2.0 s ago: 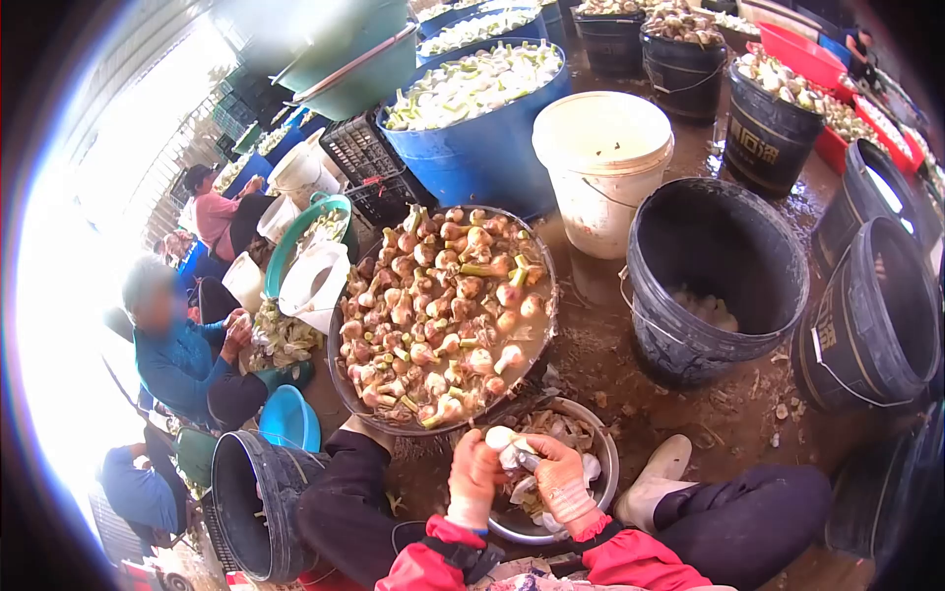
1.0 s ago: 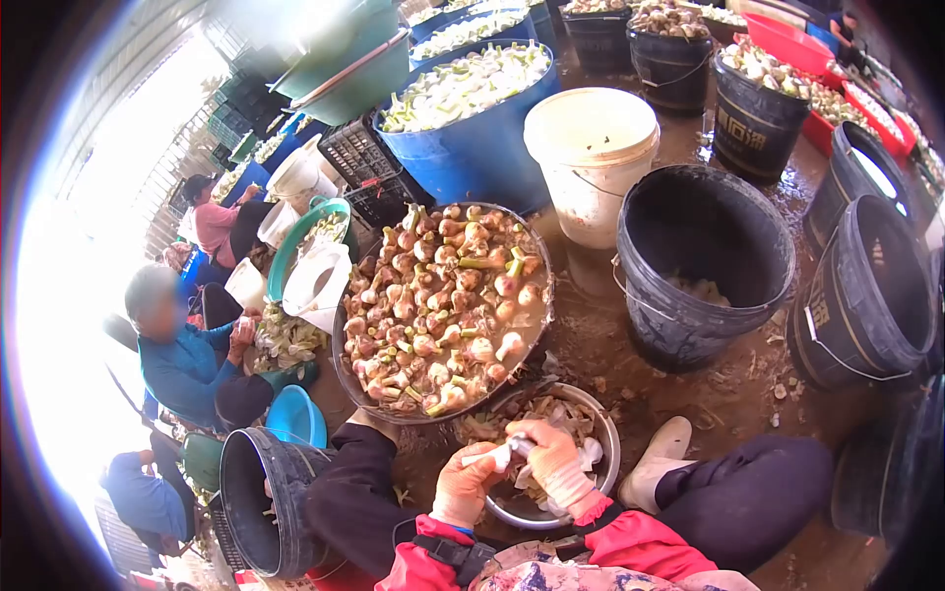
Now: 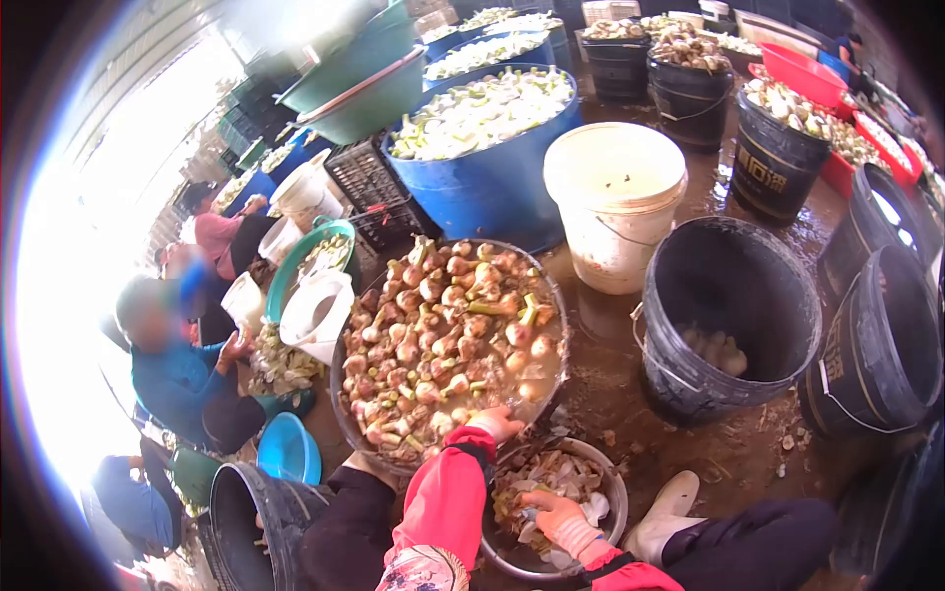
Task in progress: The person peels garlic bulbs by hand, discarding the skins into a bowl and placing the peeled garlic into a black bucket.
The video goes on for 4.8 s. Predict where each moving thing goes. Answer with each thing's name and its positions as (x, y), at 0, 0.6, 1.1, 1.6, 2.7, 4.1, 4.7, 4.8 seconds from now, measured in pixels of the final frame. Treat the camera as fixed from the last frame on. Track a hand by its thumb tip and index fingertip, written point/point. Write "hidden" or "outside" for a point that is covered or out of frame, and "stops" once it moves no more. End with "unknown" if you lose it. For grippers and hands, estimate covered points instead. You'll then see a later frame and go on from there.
small peeling knife: (527, 510) (541, 503) (534, 504) (551, 509) (542, 502) (536, 512) (510, 526) (513, 525)
garlic bulb: hidden (511, 494) (523, 506) (490, 501) (520, 498) (522, 523) (505, 523) (506, 525)
left hand: (522, 425)/(510, 412) (515, 505)/(505, 478) (533, 529)/(533, 519) (471, 501)/(485, 484) (528, 510)/(500, 479) (498, 504)/(516, 524) (482, 501)/(511, 510) (480, 501)/(508, 506)
right hand: (539, 511)/(524, 499) (537, 497)/(535, 480) (536, 511)/(535, 480) (556, 514)/(541, 495) (540, 503)/(537, 481) (529, 509)/(528, 502) (506, 528)/(507, 521) (514, 524)/(514, 517)

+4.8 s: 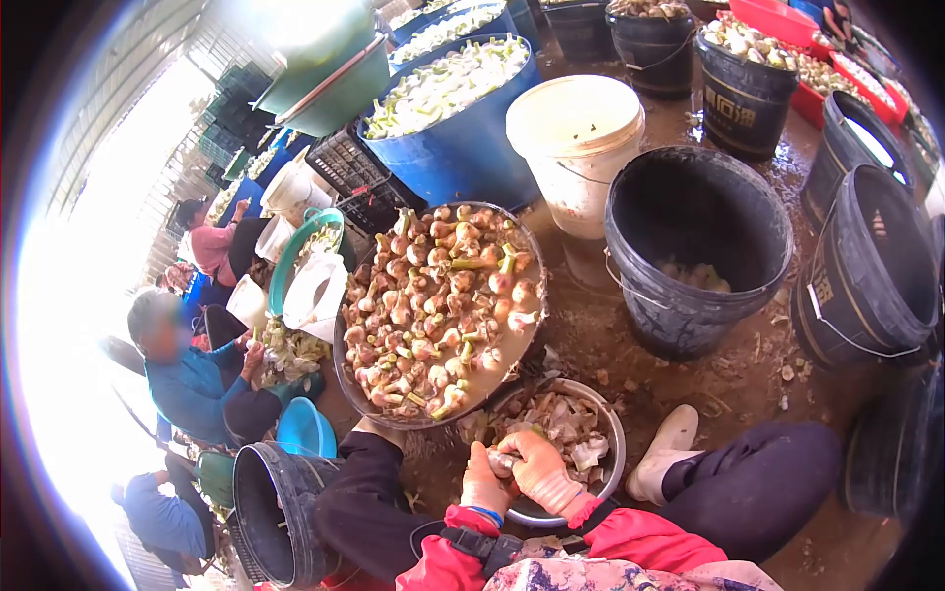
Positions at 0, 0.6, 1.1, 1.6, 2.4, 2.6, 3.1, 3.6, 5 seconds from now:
small peeling knife: (503, 460) (519, 447) (508, 453) (510, 458) (524, 468) (542, 450) (536, 451) (528, 453) (533, 445)
garlic bulb: (499, 462) (503, 457) (481, 457) (474, 459) (448, 458) (312, 477) hidden hidden hidden
left hand: (474, 443)/(502, 446) (487, 439)/(501, 445) (489, 453)/(471, 446) (474, 452)/(468, 445) (417, 453)/(439, 445) (285, 488)/(299, 471) (516, 447)/(513, 443) (494, 394)/(482, 391) (496, 451)/(500, 437)
right hand: (504, 459)/(503, 451) (519, 447)/(512, 432) (504, 454)/(498, 429) (513, 454)/(510, 428) (538, 459)/(523, 450) (550, 453)/(533, 442) (520, 449)/(524, 455) (526, 451)/(518, 446) (535, 444)/(517, 419)

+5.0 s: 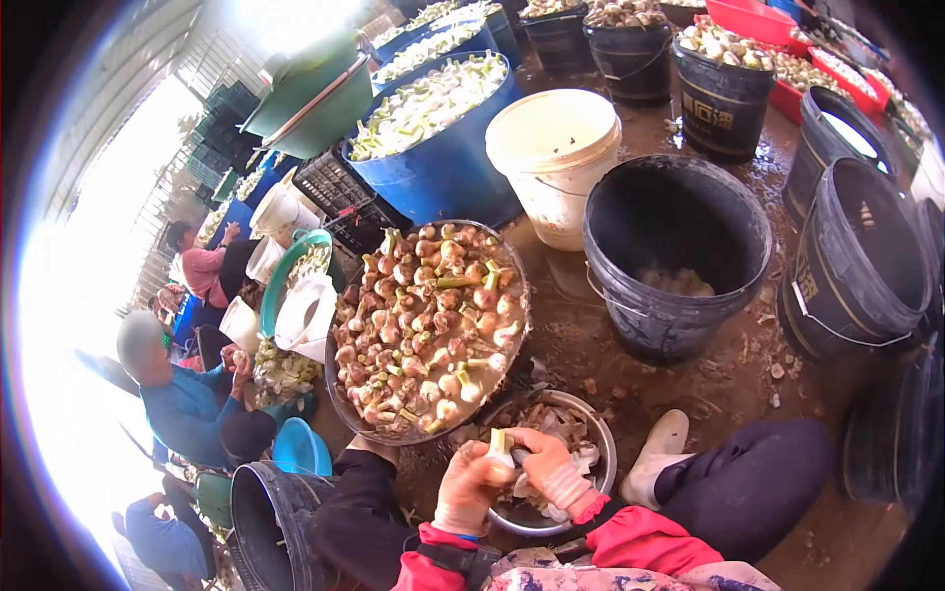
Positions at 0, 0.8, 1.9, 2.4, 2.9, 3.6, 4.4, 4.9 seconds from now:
small peeling knife: (521, 455) (515, 446) (516, 455) (512, 490) (513, 467) (519, 445) (523, 449) (528, 447)
garlic bulb: (499, 458) (481, 443) (487, 472) (462, 458) (647, 216) hidden hidden hidden
garlic bulb: hidden hidden hidden hidden hidden (502, 335) (514, 451) (514, 451)
left hand: (483, 461)/(487, 449) (435, 430)/(468, 428) (467, 458)/(481, 459) (426, 450)/(451, 443) (480, 269)/(510, 268) (506, 335)/(505, 330) (528, 461)/(512, 437) (528, 458)/(510, 438)
right hand: (523, 454)/(504, 431) (516, 452)/(502, 433) (517, 455)/(503, 437) (522, 488)/(506, 471) (521, 470)/(506, 456) (519, 442)/(515, 433) (528, 446)/(526, 416) (526, 443)/(525, 420)

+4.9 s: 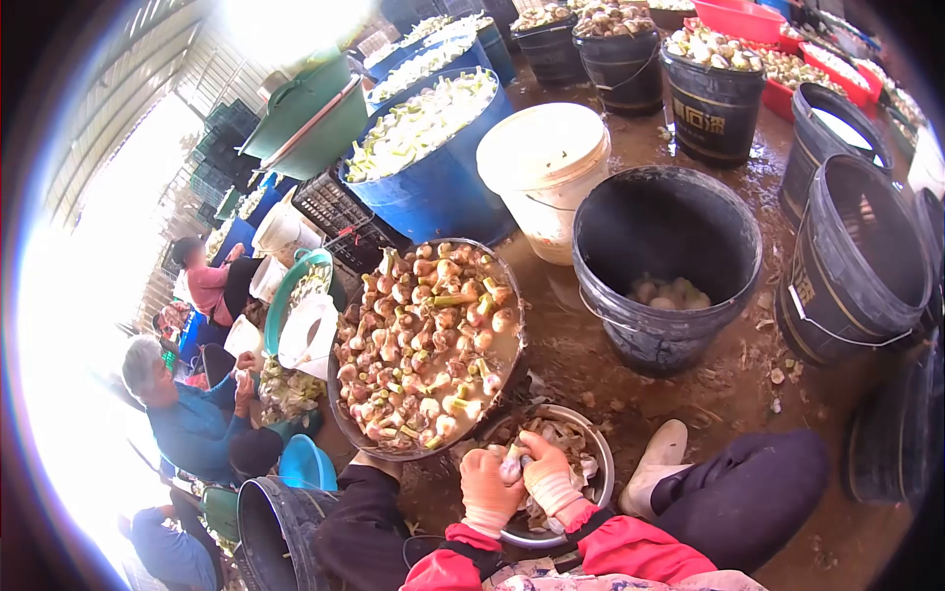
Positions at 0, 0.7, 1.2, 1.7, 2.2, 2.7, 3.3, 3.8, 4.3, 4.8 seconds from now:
small peeling knife: (524, 461) (499, 482) (488, 493) (570, 435) (487, 509) (499, 482) (518, 477) (507, 477) (527, 452) (510, 467)
garlic bulb: (509, 465) (480, 460) (473, 470) (439, 501) (466, 485) (477, 479) (479, 459) hidden hidden hidden
garlic bulb: hidden hidden hidden hidden hidden hidden hidden hidden (478, 394) (497, 462)
left hand: (523, 472)/(504, 453) (451, 431)/(476, 446) (459, 457)/(465, 453) (411, 485)/(436, 487) (462, 474)/(468, 476) (448, 463)/(471, 465) (453, 455)/(480, 454) (493, 320)/(485, 316) (491, 404)/(465, 360) (510, 474)/(494, 449)
right hand: (522, 457)/(521, 435) (502, 480)/(492, 470) (498, 490)/(485, 486) (560, 439)/(558, 428) (485, 512)/(479, 511) (494, 480)/(489, 469) (515, 475)/(515, 472) (523, 482)/(514, 473) (534, 463)/(522, 448) (511, 465)/(506, 438)

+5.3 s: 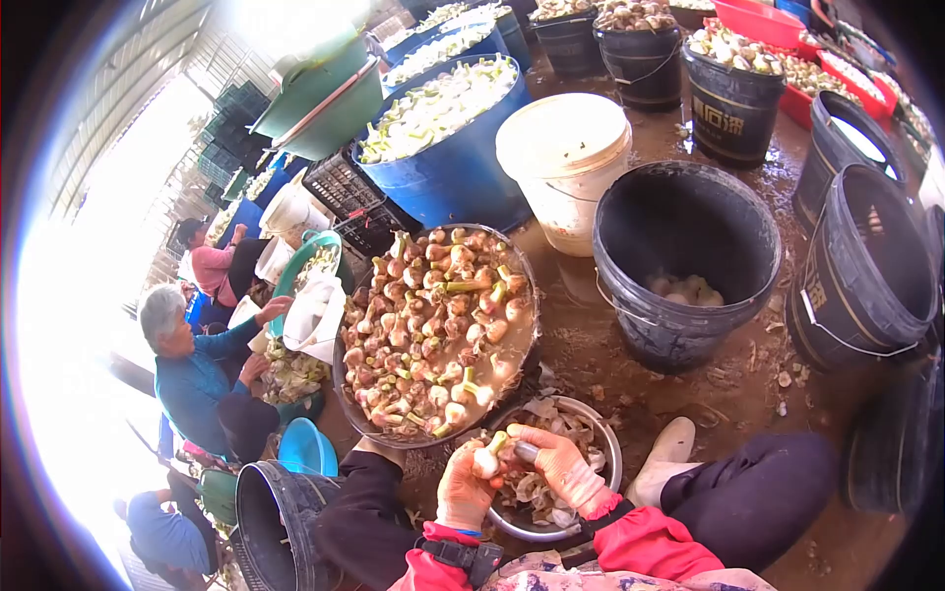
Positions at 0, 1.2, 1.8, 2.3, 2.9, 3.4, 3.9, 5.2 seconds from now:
small peeling knife: (526, 451) (513, 458) (524, 469) (522, 463) (545, 431) (555, 424) (526, 462) (533, 448)
garlic bulb: (487, 460) (496, 434) (474, 464) (497, 485) (476, 481) (460, 468) (503, 205) hidden
left hand: (466, 453)/(478, 444) (477, 436)/(473, 422) (450, 455)/(469, 454) (472, 474)/(497, 465) (463, 465)/(474, 458) (429, 456)/(454, 454) (458, 248)/(488, 250) (509, 365)/(502, 368)
right hand: (519, 448)/(508, 432) (509, 457)/(503, 454) (523, 463)/(523, 437) (533, 462)/(524, 440) (534, 430)/(532, 412) (550, 424)/(543, 407) (531, 467)/(519, 453) (539, 450)/(529, 437)

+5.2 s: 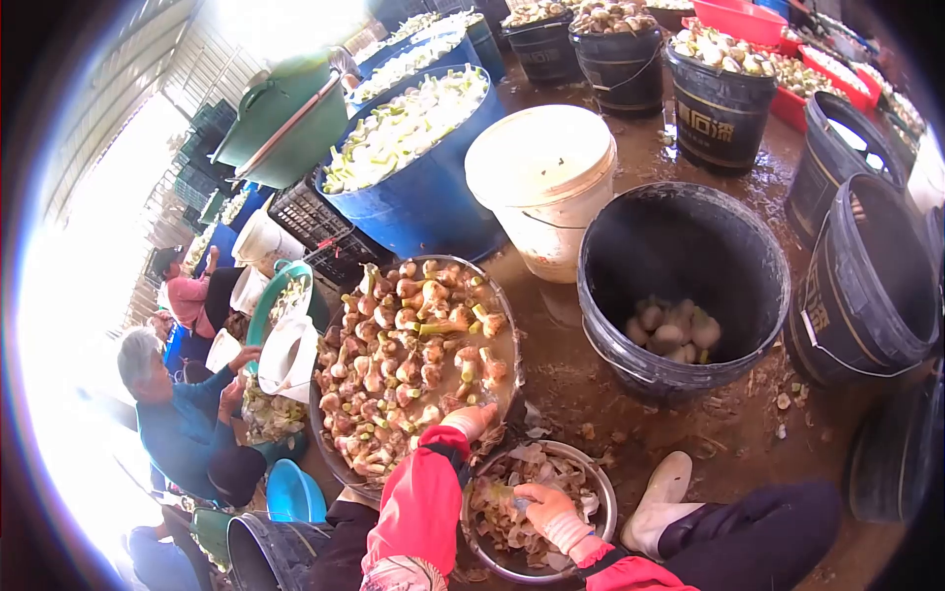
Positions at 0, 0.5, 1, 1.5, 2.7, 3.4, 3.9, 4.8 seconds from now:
small peeling knife: (521, 502) (514, 497) (517, 520) (497, 534) (506, 532) (523, 528) (519, 520) (519, 501)
garlic bulb: (489, 418) (479, 499) (492, 525) (474, 518) (488, 537) (443, 524) (490, 492) hidden
left hand: (491, 412)/(485, 413) (501, 509)/(467, 457) (500, 532)/(484, 502) (455, 507)/(463, 492) (481, 525)/(486, 519) (415, 514)/(438, 516) (513, 499)/(489, 482) (507, 358)/(495, 355)
right hand: (528, 505)/(517, 491) (519, 497)/(513, 471) (512, 518)/(501, 497) (495, 536)/(489, 525) (507, 534)/(494, 505) (526, 531)/(509, 510) (520, 523)/(513, 506) (528, 502)/(520, 483)

